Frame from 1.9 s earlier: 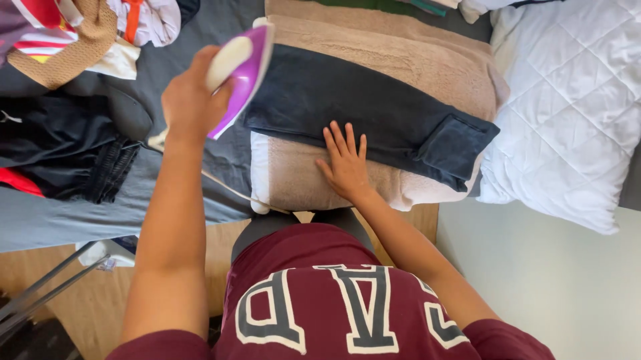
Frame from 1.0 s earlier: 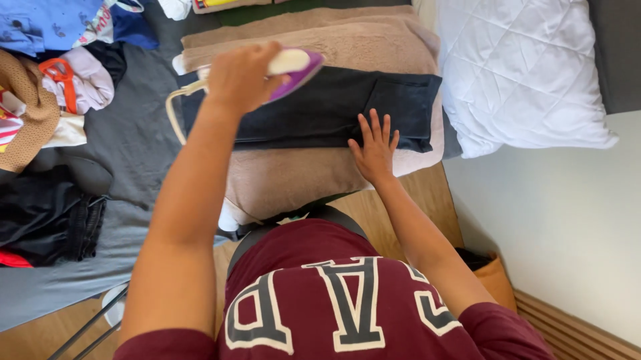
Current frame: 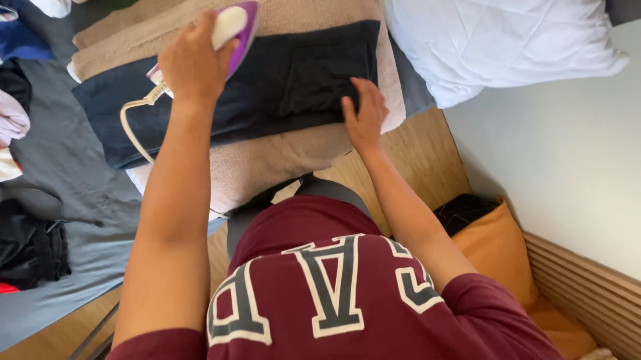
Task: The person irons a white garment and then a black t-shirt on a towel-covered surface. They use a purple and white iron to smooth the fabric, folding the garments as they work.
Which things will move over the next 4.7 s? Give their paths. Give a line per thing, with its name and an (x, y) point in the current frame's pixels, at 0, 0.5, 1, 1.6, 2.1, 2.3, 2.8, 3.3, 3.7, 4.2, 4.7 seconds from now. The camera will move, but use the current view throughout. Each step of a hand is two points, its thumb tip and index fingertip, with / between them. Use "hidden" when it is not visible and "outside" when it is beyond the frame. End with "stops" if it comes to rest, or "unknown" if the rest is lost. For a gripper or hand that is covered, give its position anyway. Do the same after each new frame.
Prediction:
purple and white iron: (210, 50) (263, 67) (297, 94) (310, 52) (279, 81) (233, 63) (259, 107) (128, 151) (118, 152) (93, 147) (110, 167)
black garment: (240, 88) (240, 88) (240, 88) (240, 88) (240, 88) (240, 88) (240, 88) (240, 88) (240, 88) (240, 88) (242, 65)
left hand: (234, 41)/(214, 16) (291, 63)/(279, 34) (317, 100)/(321, 75) (332, 45)/(337, 25) (299, 76)/(287, 50) (258, 64)/(235, 45) (272, 98)/(270, 66) (114, 134)/(81, 109) (102, 137)/(75, 115) (86, 133)/(49, 112) (115, 160)/(109, 143)
right hand: (344, 103)/(352, 82) (355, 97)/(361, 113) (350, 107)/(359, 113) (355, 107)/(362, 109) (326, 107)/(332, 96) (340, 94)/(344, 81) (352, 93)/(346, 62) (288, 99)/(292, 69) (280, 104)/(282, 73) (194, 125)/(189, 98) (135, 123)/(134, 107)

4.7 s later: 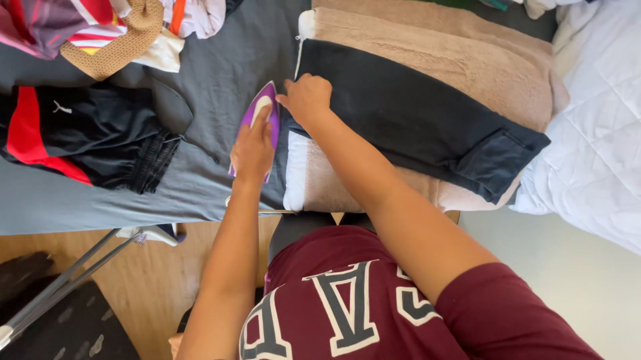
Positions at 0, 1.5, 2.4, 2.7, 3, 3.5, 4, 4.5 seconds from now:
purple and white iron: (258, 130) (289, 130) (376, 144) (360, 153) (347, 136) (343, 128) (412, 104) (421, 134)
black garment: (411, 115) (444, 153) (461, 157) (458, 155) (464, 152) (460, 145) (444, 145) (423, 150)
left hand: (269, 128)/(269, 109) (292, 119)/(294, 100) (376, 135)/(383, 111) (364, 140)/(367, 118) (348, 120)/(351, 98) (339, 111)/(342, 88) (407, 121)/(415, 77) (429, 149)/(447, 130)
right hand: (282, 98)/(288, 84) (432, 170)/(454, 132) (379, 134)/(405, 108) (386, 146)/(389, 113) (390, 139)/(401, 98) (381, 126)/(389, 93) (402, 143)/(403, 114) (402, 179)/(419, 157)

